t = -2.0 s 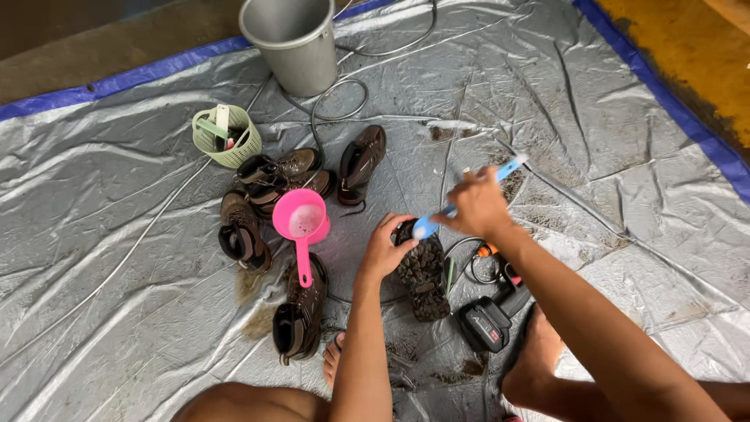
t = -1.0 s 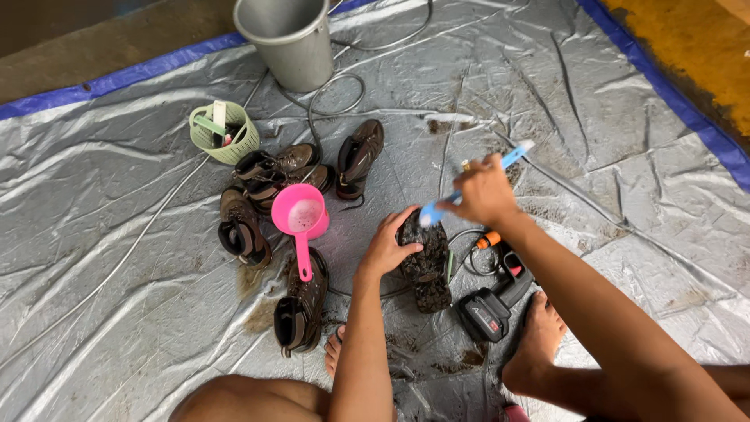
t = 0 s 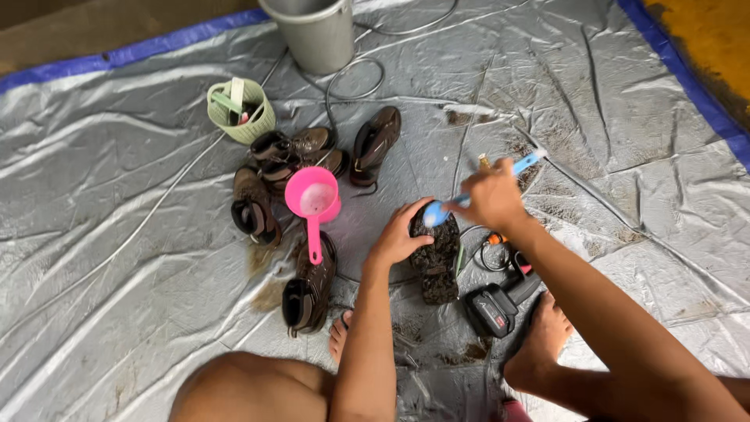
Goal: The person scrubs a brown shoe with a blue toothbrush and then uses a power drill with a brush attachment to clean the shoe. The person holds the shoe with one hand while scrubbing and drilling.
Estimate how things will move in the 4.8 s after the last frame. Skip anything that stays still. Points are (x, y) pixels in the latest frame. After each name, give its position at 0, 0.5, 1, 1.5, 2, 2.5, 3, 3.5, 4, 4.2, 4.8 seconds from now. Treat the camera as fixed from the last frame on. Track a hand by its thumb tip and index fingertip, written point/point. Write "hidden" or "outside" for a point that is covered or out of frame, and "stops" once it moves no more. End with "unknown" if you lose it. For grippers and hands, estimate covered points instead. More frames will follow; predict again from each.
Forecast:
brown hiking shoe: (436, 252) (433, 250) (433, 259) (428, 251) (425, 247) (421, 246) (407, 245) (429, 222) (440, 226) (432, 243) (421, 266)
blue scrubbing toothbrush: (484, 188) (480, 195) (457, 212) (443, 236) (445, 247) (464, 257) (470, 273) (488, 201) (483, 204) (457, 222) (445, 235)
left hand: (433, 243)/(432, 196) (422, 231)/(427, 199) (424, 212)/(425, 198) (417, 207)/(420, 194) (416, 208)/(420, 195) (394, 201)/(400, 191) (375, 214)/(361, 213) (374, 219)/(375, 237) (406, 250)/(400, 252) (429, 245)/(411, 202) (433, 256)/(418, 216)
right hand: (444, 212)/(468, 202) (443, 215)/(466, 204) (424, 237)/(443, 221) (414, 258)/(432, 244) (415, 267)/(432, 256) (432, 272)/(454, 259) (437, 265)/(453, 269) (456, 209)/(471, 180) (451, 218)/(454, 183) (436, 232)/(437, 200) (443, 228)/(436, 236)

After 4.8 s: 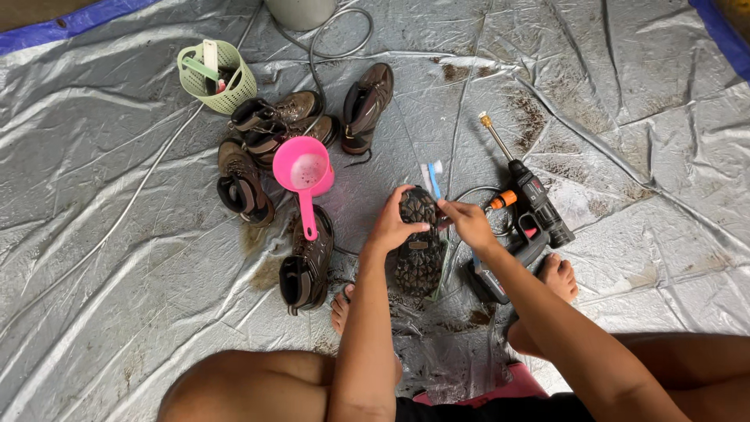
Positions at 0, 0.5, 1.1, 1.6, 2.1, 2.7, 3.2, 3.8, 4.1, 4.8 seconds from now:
brown hiking shoe: (418, 240) (407, 208) (410, 207) (401, 195) stops
blue scrubbing toothbrush: (443, 206) (449, 186) (453, 186) (471, 195) (450, 188) (461, 189) (445, 185) (467, 191) (450, 164) (460, 156)
left hand: (430, 230)/(413, 187) (411, 188)/(381, 157) (416, 196)/(391, 161) (414, 194)/(396, 162) (410, 193)/(391, 162) (414, 193)/(394, 159) (410, 197)/(390, 163) (411, 198)/(395, 162) (407, 208)/(400, 161) (407, 204)/(399, 159)
right hand: (440, 199)/(433, 208) (428, 179)/(427, 177) (416, 181)/(441, 184) (436, 189)/(459, 194) (411, 184)/(434, 186) (428, 181)/(451, 187) (410, 181)/(433, 184) (431, 188)/(453, 193) (410, 191)/(433, 172) (422, 182)/(444, 164)

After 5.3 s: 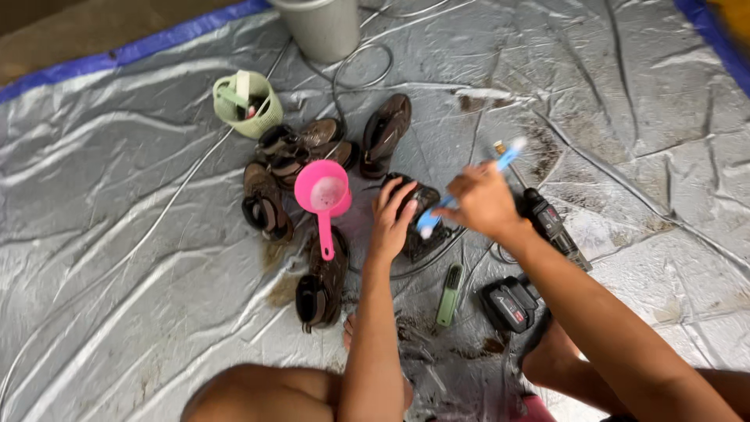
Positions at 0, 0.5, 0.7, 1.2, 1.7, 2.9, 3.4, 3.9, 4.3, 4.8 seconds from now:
blue scrubbing toothbrush: (471, 188) (467, 193) (469, 185) (466, 205) (463, 194) (464, 200) (473, 205) (466, 201) (459, 221) (435, 260)
left hand: (412, 200)/(415, 182) (410, 202)/(411, 183) (407, 200)/(408, 182) (406, 199)/(413, 184) (410, 198)/(416, 185) (409, 198)/(408, 183) (410, 199)/(409, 185) (397, 196)/(389, 183) (376, 217)/(366, 215) (417, 238)/(389, 198)
right hand: (436, 213)/(456, 195) (428, 212)/(451, 200) (432, 206)/(454, 190) (431, 220)/(453, 209) (435, 219)/(451, 201) (430, 221)/(452, 205) (440, 220)/(460, 207) (431, 223)/(453, 206) (455, 231)/(451, 206) (428, 268)/(427, 241)

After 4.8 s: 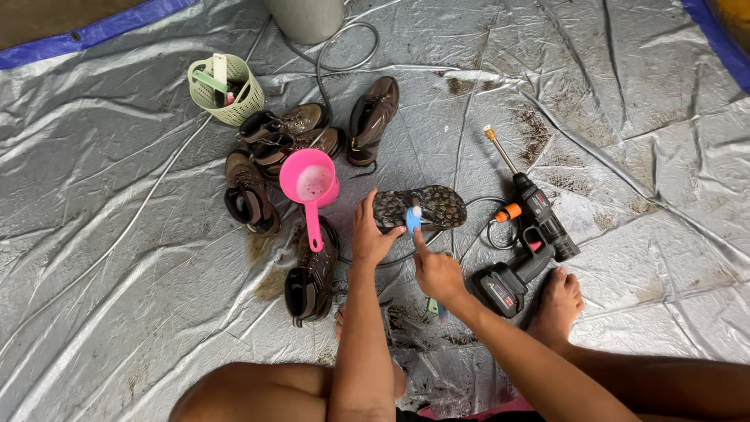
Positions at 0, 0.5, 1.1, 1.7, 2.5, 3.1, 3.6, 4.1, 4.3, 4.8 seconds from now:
blue scrubbing toothbrush: (423, 250) (444, 230) (444, 221) (437, 222) (462, 201) (450, 225) (444, 226) (439, 216) stops
left hand: (405, 228)/(374, 188) (419, 223)/(380, 193) (419, 208)/(377, 194) (413, 226)/(391, 190) (420, 258)/(411, 223) (419, 262)/(406, 226) (420, 252)/(404, 207) (412, 239)/(392, 200) stops
right hand: (416, 259)/(414, 232) (441, 241)/(438, 216) (441, 226)/(441, 201) (430, 225)/(430, 208) (458, 212)/(449, 210) (448, 232)/(430, 226) (440, 232)/(428, 216) (434, 223)/(427, 220) (441, 221)/(433, 214) (436, 220)/(425, 202)

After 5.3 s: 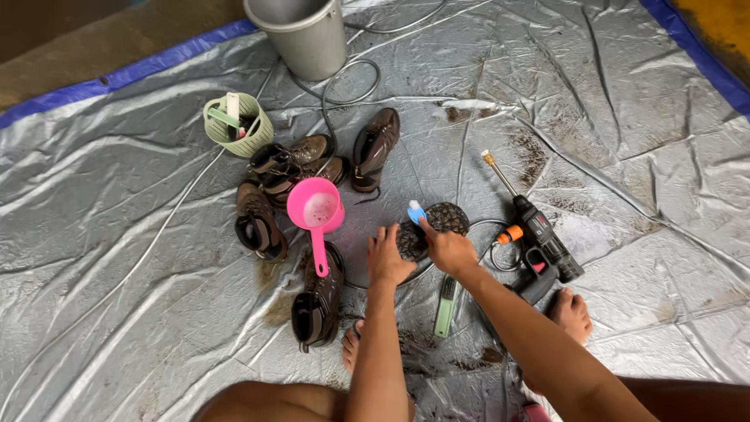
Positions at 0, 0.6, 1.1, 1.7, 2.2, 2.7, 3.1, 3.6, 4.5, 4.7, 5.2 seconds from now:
brown hiking shoe: (430, 230) (429, 229) (428, 227) (424, 231) (427, 228) (420, 238) (425, 238) (428, 240) (432, 248) (435, 250) (440, 250)
blue scrubbing toothbrush: (435, 236) (464, 251) (469, 246) (467, 234) (459, 221) (479, 214) (483, 202) (454, 225) (452, 220) (461, 211) (479, 192)
left hand: (413, 266)/(396, 228) (413, 261)/(396, 225) (409, 259)/(394, 224) (413, 254)/(400, 235) (418, 234)/(386, 222) (406, 209)/(391, 198) (411, 207)/(397, 199) (414, 208)/(399, 204) (406, 207)/(404, 212) (408, 209)/(405, 213) (416, 212)/(411, 220)
right hand: (428, 238)/(418, 221) (457, 257)/(449, 240) (460, 254)/(451, 238) (460, 235)/(457, 222) (441, 214)/(455, 191) (458, 216)/(439, 205) (445, 221)/(466, 210) (424, 250)/(440, 233) (425, 246)/(442, 230) (422, 239)/(446, 228) (443, 220)/(468, 208)

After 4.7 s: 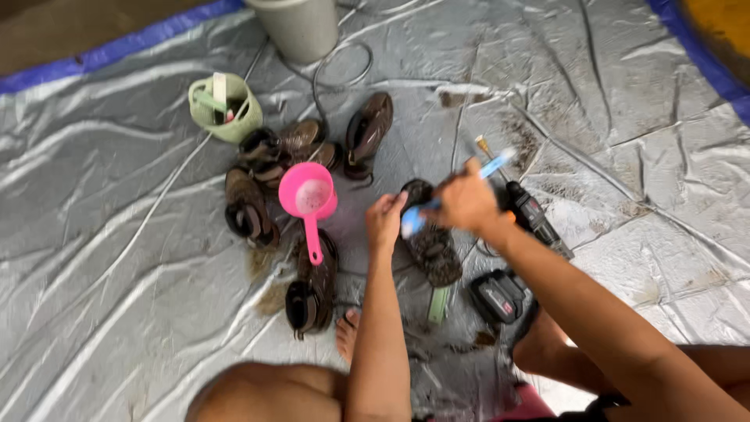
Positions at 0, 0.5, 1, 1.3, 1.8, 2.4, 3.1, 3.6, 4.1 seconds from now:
blue scrubbing toothbrush: (458, 195) (477, 175) (481, 177) (464, 182) (465, 177) (472, 181) (484, 180) (486, 177) (476, 195)
left hand: (404, 193)/(401, 197) (412, 196)/(407, 204) (427, 227)/(410, 191) (429, 225)/(411, 180) (432, 225)/(415, 183) (429, 229)/(414, 186) (422, 223)/(417, 183) stops
right hand: (420, 222)/(443, 211) (440, 203)/(465, 191) (435, 195)/(469, 196) (429, 210)/(455, 196) (428, 205)/(455, 194) (426, 205)/(459, 196) (443, 206)/(471, 198) (446, 201)/(474, 193) (443, 227)/(470, 208)

